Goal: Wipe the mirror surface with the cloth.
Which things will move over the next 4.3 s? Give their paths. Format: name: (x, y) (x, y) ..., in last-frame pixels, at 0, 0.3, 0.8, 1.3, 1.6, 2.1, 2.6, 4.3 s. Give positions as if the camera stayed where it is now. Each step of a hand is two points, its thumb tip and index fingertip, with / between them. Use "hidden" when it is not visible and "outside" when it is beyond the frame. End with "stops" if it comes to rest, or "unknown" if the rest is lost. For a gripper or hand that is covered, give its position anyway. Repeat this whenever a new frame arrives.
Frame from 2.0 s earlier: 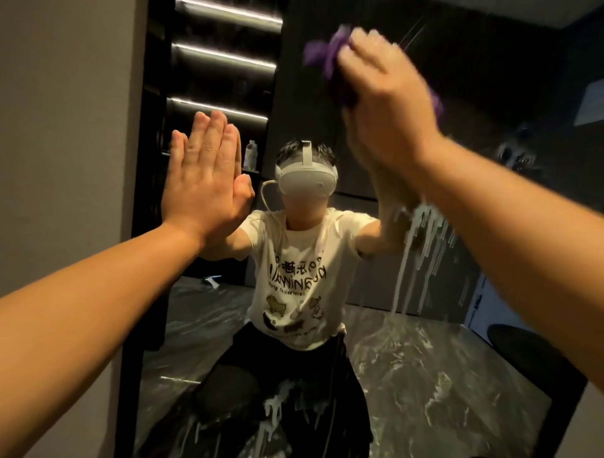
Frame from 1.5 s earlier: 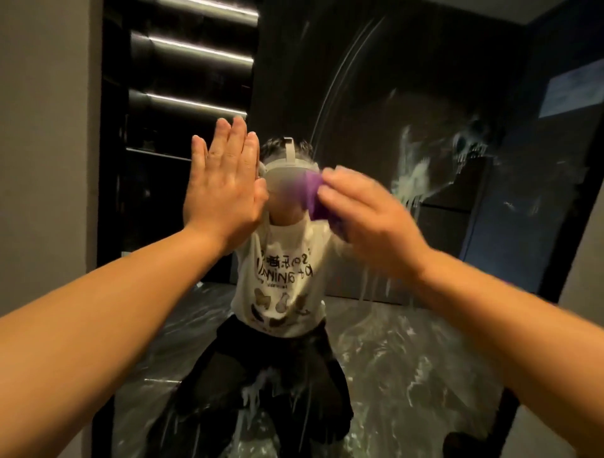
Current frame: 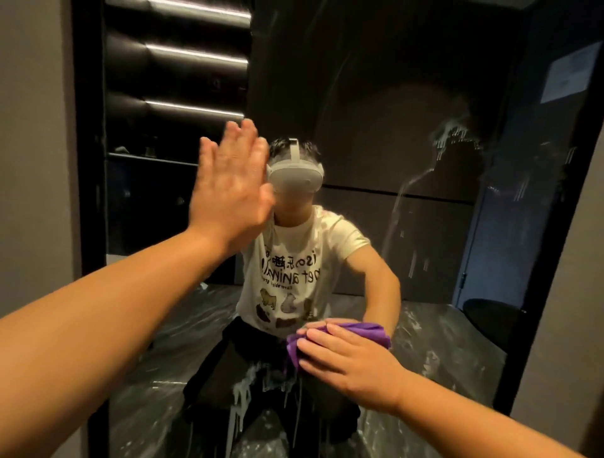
purple cleaning cloth: (338, 343) (390, 170) (356, 297) (515, 100) (369, 262) (559, 90) (410, 350) (171, 331)
left hand: (267, 184)/(255, 134) (294, 185)/(282, 138) (297, 185)/(282, 138) (326, 197)/(314, 149) (325, 198)/(313, 149) (324, 197)/(311, 150) (324, 198)/(312, 151) (115, 290)/(99, 248)
right hand: (323, 363)/(302, 353) (404, 178)/(393, 155) (353, 311)/(339, 295) (528, 130)/(534, 86) (369, 275)/(358, 258) (583, 110)/(598, 68) (407, 363)/(400, 336) (164, 353)/(152, 332)

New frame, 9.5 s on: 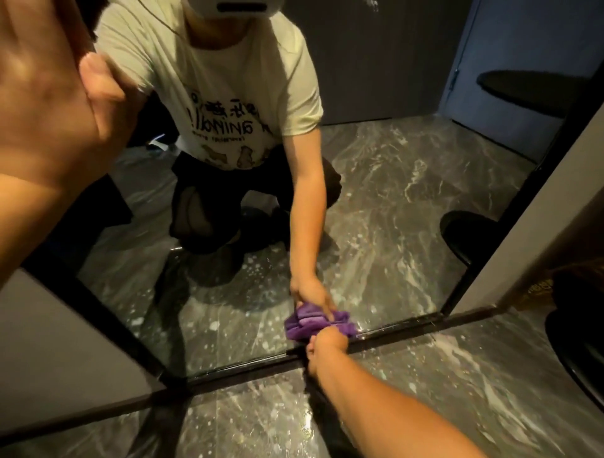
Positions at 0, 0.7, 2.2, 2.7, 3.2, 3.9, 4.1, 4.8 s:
purple cleaning cloth: hidden (386, 323) (246, 193) outside outside (253, 250) (287, 261) (220, 294)

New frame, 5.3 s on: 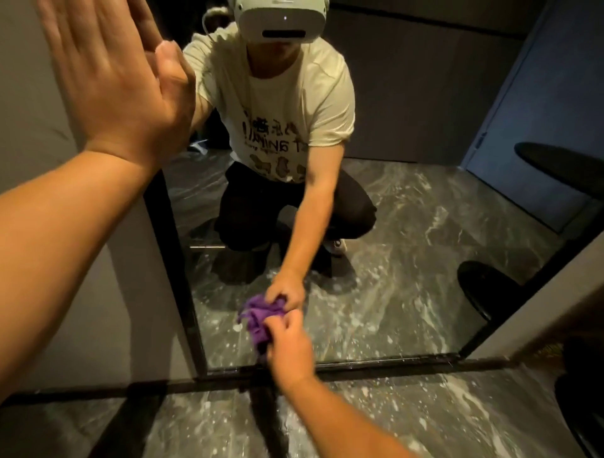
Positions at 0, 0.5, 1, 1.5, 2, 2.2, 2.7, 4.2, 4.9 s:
purple cleaning cloth: (264, 323) (274, 90) (228, 320) hidden (254, 169) (227, 14) hidden hidden hidden
left hand: (156, 40)/outside (139, 40)/outside (149, 37)/outside outside outside outside unknown
right hand: (260, 338)/(259, 329) (297, 109)/(290, 87) (238, 339)/(248, 328) unknown

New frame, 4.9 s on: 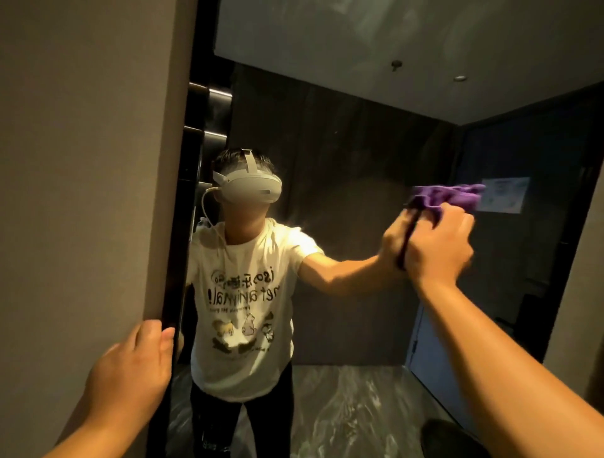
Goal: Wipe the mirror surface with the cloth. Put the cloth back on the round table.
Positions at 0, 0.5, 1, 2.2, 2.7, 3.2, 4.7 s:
purple cleaning cloth: (444, 206) (432, 140) (288, 169) (242, 94) (247, 270) (265, 186) outside
left hand: (171, 334)/(157, 350) (174, 255)/(158, 265) (184, 251)/(158, 242) (181, 256)/(164, 243) (174, 256)/(167, 242) (167, 261)/(166, 243) outside
right hand: (428, 212)/(437, 212) (420, 141)/(432, 133) (283, 195)/(288, 183) (242, 122)/(241, 102) (246, 282)/(249, 274) (258, 211)/(257, 197) outside

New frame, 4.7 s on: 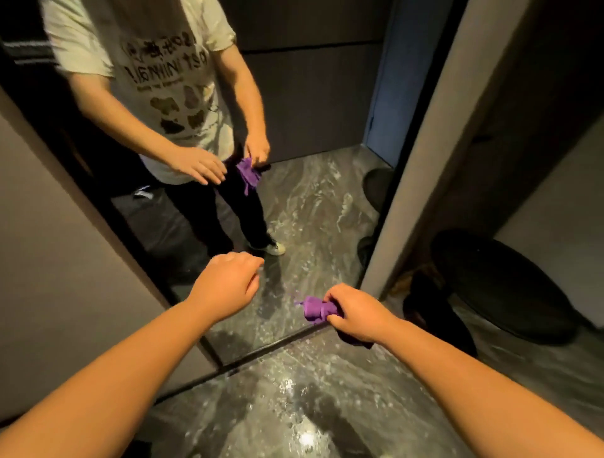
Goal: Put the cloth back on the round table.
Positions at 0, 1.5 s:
purple cleaning cloth: (321, 309) (500, 304)
left hand: (257, 277)/(257, 271) (478, 290)/(474, 283)
right hand: (327, 313)/(327, 304) (485, 311)/(491, 310)

